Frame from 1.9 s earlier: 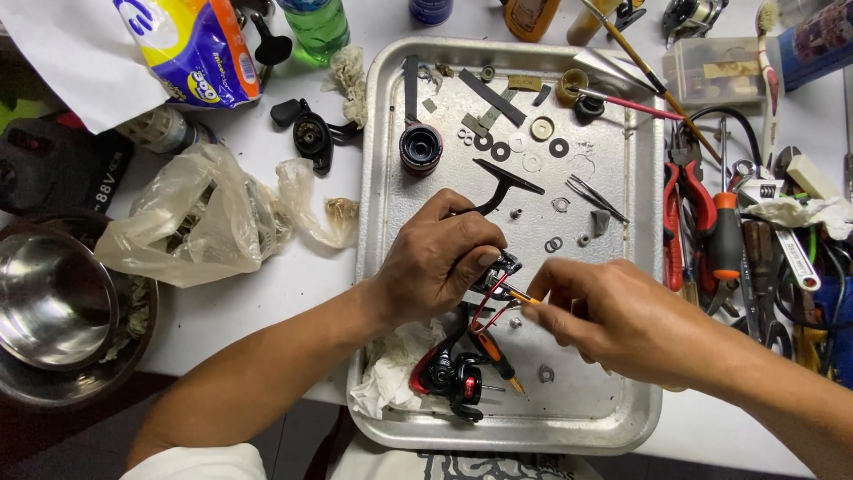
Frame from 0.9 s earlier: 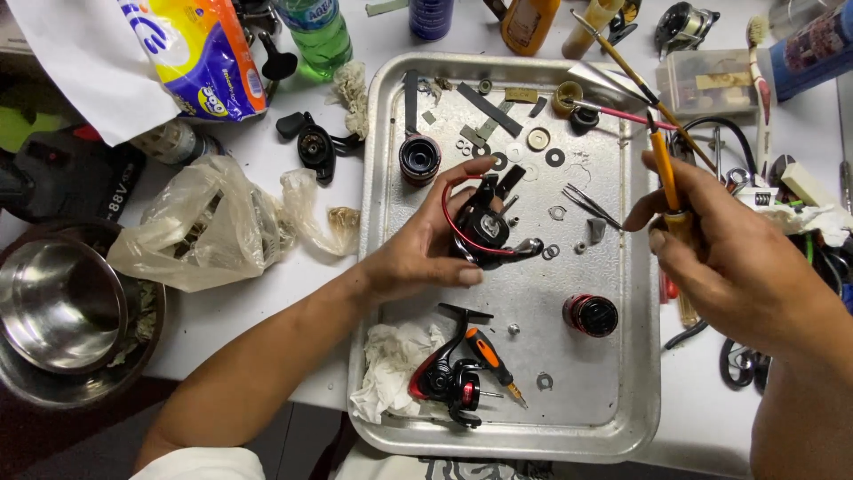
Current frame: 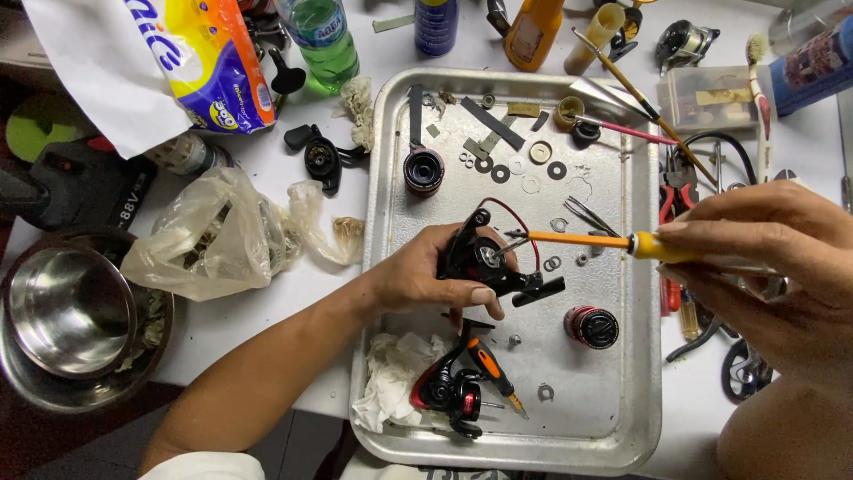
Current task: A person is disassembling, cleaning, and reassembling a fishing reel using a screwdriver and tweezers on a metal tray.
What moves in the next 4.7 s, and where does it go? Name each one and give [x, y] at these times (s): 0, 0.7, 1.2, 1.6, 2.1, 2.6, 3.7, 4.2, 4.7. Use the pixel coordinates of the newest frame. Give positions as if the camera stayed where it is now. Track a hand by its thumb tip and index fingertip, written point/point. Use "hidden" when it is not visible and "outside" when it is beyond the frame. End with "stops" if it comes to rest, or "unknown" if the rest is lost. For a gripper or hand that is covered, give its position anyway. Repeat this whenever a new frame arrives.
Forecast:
black spinning reel with red bail wire: [480, 260] [482, 295] [483, 295] [481, 298] [482, 298] [484, 296] [485, 289] stops
yellow-handled long screwdriver: [646, 245] [621, 273] [619, 274] [617, 279] [623, 283] [625, 266] [624, 254] stops
left hand: [489, 298]/[510, 266] [483, 325]/[512, 287] [484, 327]/[506, 294] [480, 328]/[512, 290] [481, 327]/[516, 270] [484, 326]/[507, 296] [486, 318]/[505, 289] stops
right hand: [667, 265]/[666, 227] [655, 284]/[631, 253] [649, 284]/[628, 259] [655, 284]/[627, 262] [670, 311]/[674, 232] [692, 257]/[670, 236] [716, 223]/[703, 247] [743, 247]/[677, 232] [726, 239]/[699, 191]

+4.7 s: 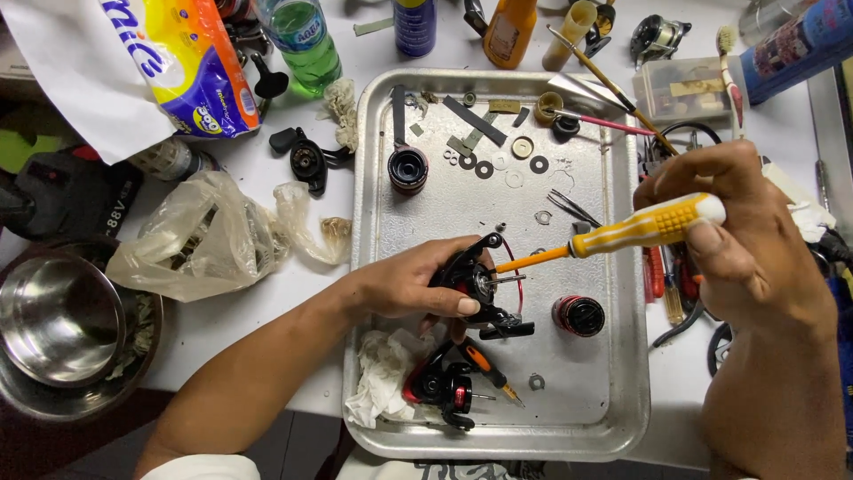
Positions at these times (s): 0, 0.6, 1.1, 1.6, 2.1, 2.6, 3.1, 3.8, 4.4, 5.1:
black spinning reel with red bail wire: [471, 281] [471, 282] [470, 285] [472, 285] [460, 248] [470, 190] [485, 206] [518, 187] [522, 182] [513, 180]
yellow-handled long screwdriver: [604, 241] [604, 243] [603, 250] [605, 245] [712, 149] [577, 205] [571, 207] [560, 211] stops
left hand: [473, 307]/[493, 276] [471, 310]/[494, 279] [472, 314]/[499, 277] [478, 312]/[497, 282] [456, 261]/[475, 234] [443, 157]/[514, 169] [441, 160]/[522, 172] [478, 169]/[484, 143] [453, 168]/[482, 143] [463, 171]/[483, 137]
right hand: [698, 222]/[672, 177] [668, 204]/[680, 234] [639, 223]/[628, 228] [633, 204]/[646, 242] [795, 138]/[765, 138] [586, 221]/[586, 193] [603, 150]/[554, 161] [646, 138]/[607, 158] [644, 140]/[602, 155] [634, 144]/[598, 159]

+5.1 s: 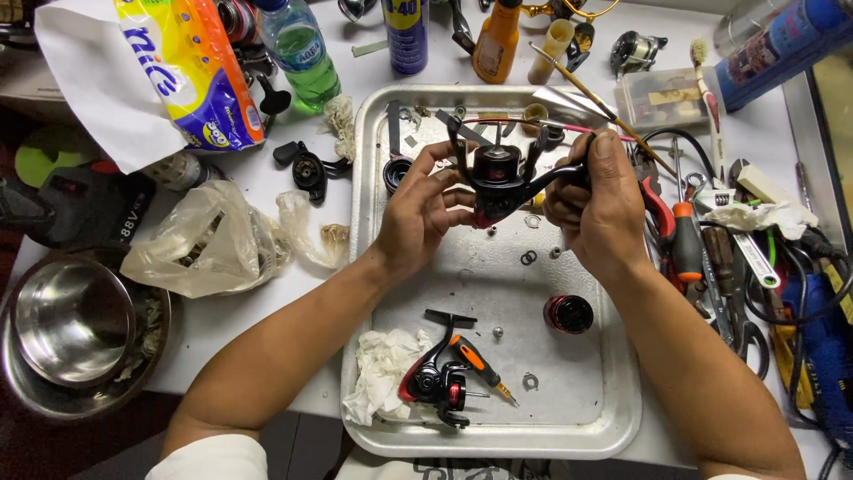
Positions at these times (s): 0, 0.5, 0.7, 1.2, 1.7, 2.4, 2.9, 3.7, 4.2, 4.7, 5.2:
black spinning reel with red bail wire: [497, 180] [479, 187] [496, 181] [476, 171] [451, 170] [451, 164] [483, 201] [474, 205] [446, 226] [436, 249] [440, 239]
small crumpled white tissue: [761, 217] [761, 217] [761, 217] [761, 217] [761, 217] [810, 169] [552, 127] [550, 181] [625, 162] [586, 172] [563, 180]
left hand: [451, 173]/[469, 143] [481, 205]/[492, 183] [436, 164]/[454, 129] [456, 190]/[463, 125] [446, 178]/[455, 136] [416, 155]/[472, 112] [467, 218]/[502, 147] [446, 180]/[502, 172] [462, 207]/[461, 220] [468, 251]/[441, 253] [467, 237]/[452, 220]
right hand: [606, 142]/[575, 158] [584, 153]/[556, 165] [603, 146]/[569, 158] [585, 161]/[560, 168] [749, 125]/[788, 87] [826, 158]/[815, 162] [520, 212]/[528, 165] [548, 215]/[542, 188] [633, 181]/[635, 160] [604, 191]/[600, 174] [588, 197]/[581, 180]

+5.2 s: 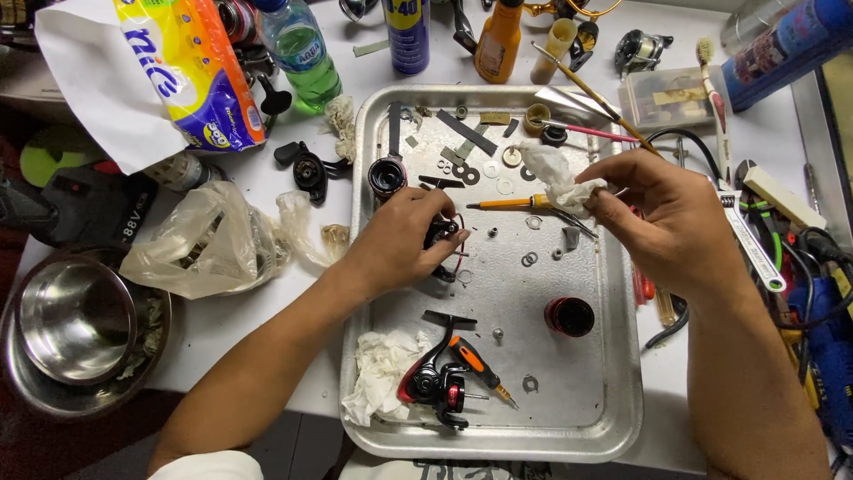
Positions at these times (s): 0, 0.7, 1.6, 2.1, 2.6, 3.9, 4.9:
black spinning reel with red bail wire: [440, 240] [401, 235] [401, 235] [401, 235] [401, 235] [500, 225] [474, 208]
small crumpled white tissue: [562, 183] [520, 232] [528, 217] [573, 186] [578, 193] [554, 206] [533, 180]
left hand: [467, 238]/[452, 221] [512, 242]/[520, 216] [516, 208]/[515, 207] [418, 206]/[433, 183] [454, 193]/[439, 173] [432, 168]/[432, 171] [393, 205]/[386, 202]
right hand: [588, 200]/[582, 182] [544, 234]/[541, 212] [531, 226]/[540, 199] [598, 213]/[615, 187] [595, 213]/[613, 189] [549, 235]/[549, 184] [512, 218]/[523, 181]

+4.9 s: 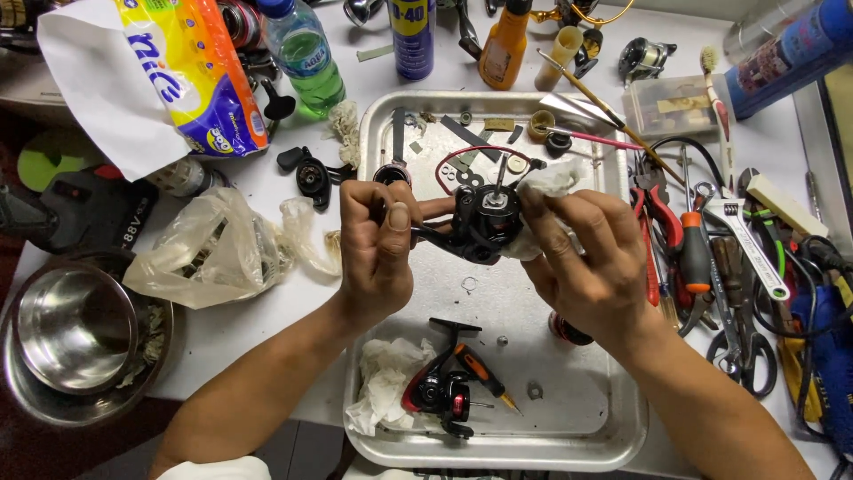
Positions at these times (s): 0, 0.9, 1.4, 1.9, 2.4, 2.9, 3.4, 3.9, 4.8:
black spinning reel with red bail wire: [485, 220] [488, 227] [515, 261] [514, 248] [493, 222] [496, 221] [524, 316] [519, 328] [509, 329]
small crumpled white tissue: [546, 193] [568, 211] [555, 247] [557, 229] [570, 227] [597, 264] [604, 229] [528, 283] [493, 290]
left hand: [402, 216]/[394, 212] [394, 208]/[393, 215] [431, 246]/[428, 250] [434, 241]/[431, 245] [405, 206]/[404, 213] [416, 206]/[413, 207] [478, 269]/[476, 258] [485, 262]/[490, 255] [481, 252]/[483, 253]
right hand: [520, 228]/[533, 192] [563, 225]/[553, 191] [499, 303]/[508, 233] [510, 275]/[531, 226] [525, 237]/[533, 210] [567, 263]/[562, 258] [602, 240]/[593, 212] [536, 312]/[491, 306] [520, 294]/[492, 270]

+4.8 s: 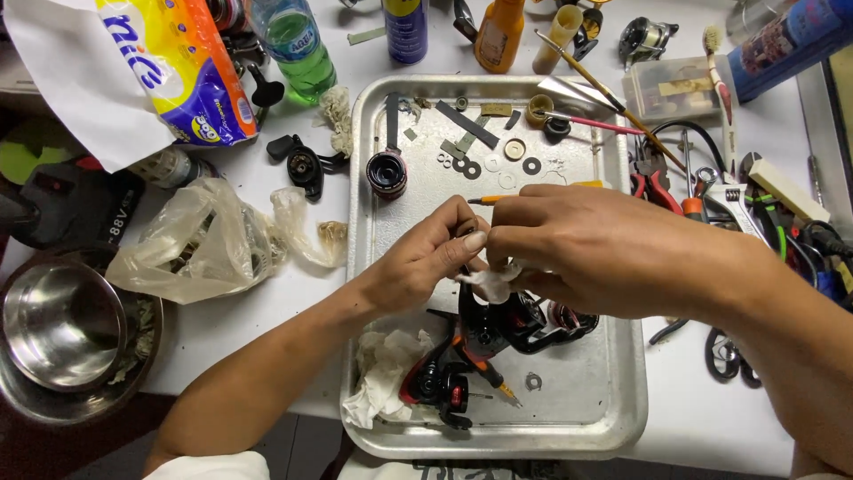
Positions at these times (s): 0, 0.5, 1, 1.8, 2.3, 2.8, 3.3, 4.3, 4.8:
black spinning reel with red bail wire: [507, 320] [513, 234] [490, 217] [510, 232] [508, 237] [480, 182] [508, 206] [502, 233] [514, 244]
small crumpled white tissue: [490, 280] [460, 244] [511, 241] [478, 283] [496, 293] [494, 245] [486, 229] [527, 244] [579, 225]
left hand: [477, 241]/[480, 243] [434, 199]/[460, 197] [401, 187]/[416, 197] [420, 211]/[431, 220] [408, 206]/[430, 211] [399, 197]/[412, 204] [431, 216]/[459, 210] [428, 222]/[441, 232] [425, 225]/[439, 237]
right hand: [518, 284]/[489, 260] [478, 266]/[462, 246] [531, 260]/[517, 245] [489, 291]/[477, 253] [502, 298]/[496, 270] [517, 258]/[500, 247] [499, 238]/[495, 216] [537, 252]/[536, 231] [577, 207]/[576, 219]

